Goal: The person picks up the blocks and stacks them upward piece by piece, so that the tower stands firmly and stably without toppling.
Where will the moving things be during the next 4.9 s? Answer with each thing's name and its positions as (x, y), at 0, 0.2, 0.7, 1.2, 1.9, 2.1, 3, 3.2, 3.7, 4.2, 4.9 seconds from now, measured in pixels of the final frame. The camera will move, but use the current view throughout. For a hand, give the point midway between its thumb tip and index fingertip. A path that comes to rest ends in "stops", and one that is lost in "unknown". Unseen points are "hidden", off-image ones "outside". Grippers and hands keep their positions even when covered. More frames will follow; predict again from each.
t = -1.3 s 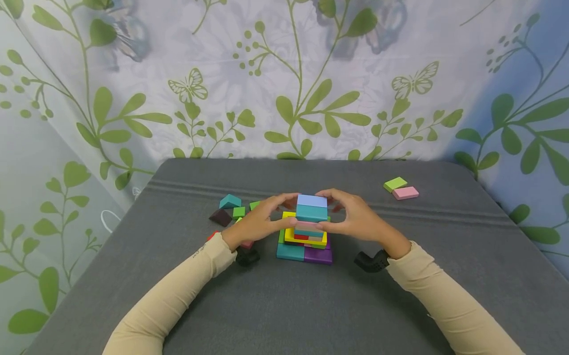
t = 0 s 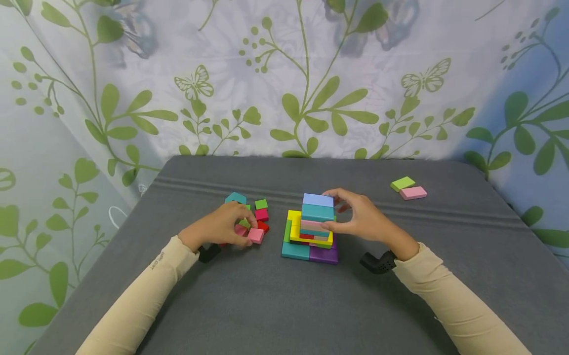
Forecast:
small pink square block: (256, 236) (263, 226) (297, 193) (311, 196) stops
small red square block: (263, 227) (263, 227) (263, 227) (263, 227) (263, 227) (263, 227) (263, 227) (263, 227) (261, 229) (279, 197) (326, 187)
left hand: (257, 238) (264, 228) (298, 197) (314, 200) (314, 199) (313, 195) (304, 190) (287, 202) (263, 230) (281, 203) (327, 191)

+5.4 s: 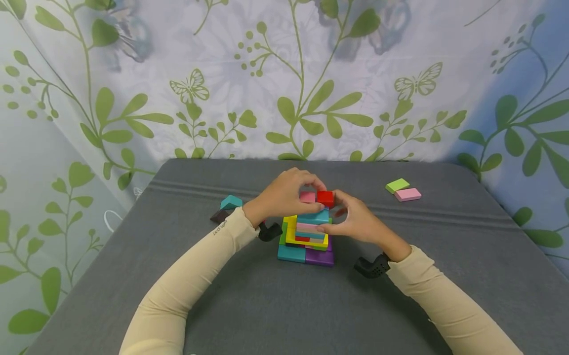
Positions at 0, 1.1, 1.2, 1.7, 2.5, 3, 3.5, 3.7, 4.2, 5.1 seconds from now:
small magenta square block: (258, 218) (258, 218) (258, 218) (258, 218) (268, 212) (292, 204) (305, 211) stops
left hand: (327, 201) (300, 187) (293, 190) (266, 213) (272, 215) (295, 207) (305, 214) (307, 214) (307, 213) (251, 215)

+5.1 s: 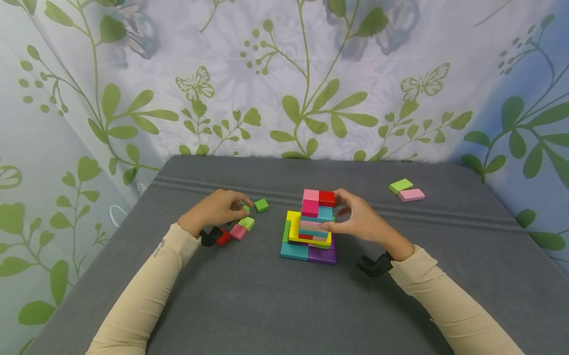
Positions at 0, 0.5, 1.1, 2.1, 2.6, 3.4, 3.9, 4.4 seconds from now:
small lime green square block: (247, 223) (260, 226) (263, 225) (280, 191) (321, 199) (327, 209) stops
left hand: (255, 212) (264, 225) (266, 232) (286, 197) (325, 202) (325, 204) (312, 203) (313, 204)

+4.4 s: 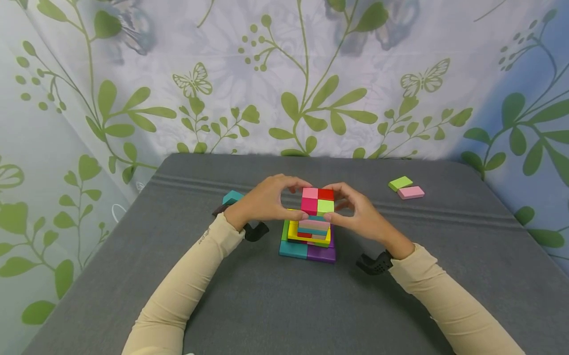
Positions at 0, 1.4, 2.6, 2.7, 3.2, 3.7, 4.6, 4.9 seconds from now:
small red square block: hidden (219, 235) (282, 186) (288, 184) (308, 187) stops
left hand: (312, 203) (221, 235) (281, 191) (288, 188) (311, 190) (313, 192) (276, 193) (269, 197)

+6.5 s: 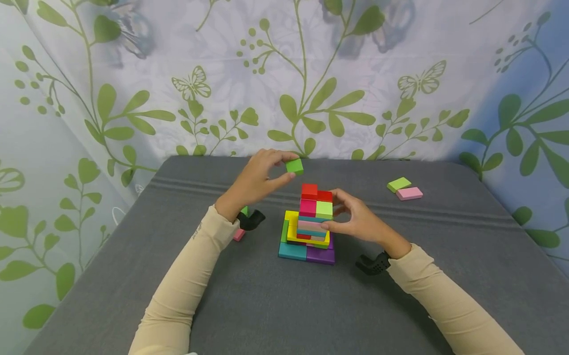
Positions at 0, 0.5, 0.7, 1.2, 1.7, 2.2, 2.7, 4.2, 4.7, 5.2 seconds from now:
small green square block: (294, 167) (325, 186) (329, 192) stops
small green square block: (244, 211) (244, 211) (244, 211) (244, 211) (244, 211) (244, 211) (244, 211) (298, 204) (306, 206) (309, 204)
left hand: (300, 169) (328, 188) (332, 193) (329, 194) (328, 191) (290, 184) (246, 203) (297, 208) (305, 209) (308, 207)

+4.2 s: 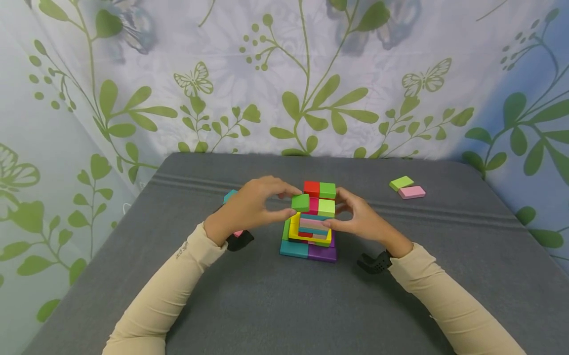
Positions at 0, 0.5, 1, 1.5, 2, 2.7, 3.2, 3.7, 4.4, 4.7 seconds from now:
small pink square block: (238, 233) (238, 233) (238, 233) (238, 233) (238, 233) (239, 230) (248, 224) (273, 190) (322, 191) (330, 197)
left hand: (300, 206) (307, 207) (311, 206) (311, 204) (293, 199) (244, 228) (252, 228) (278, 195) (325, 194) (332, 200)

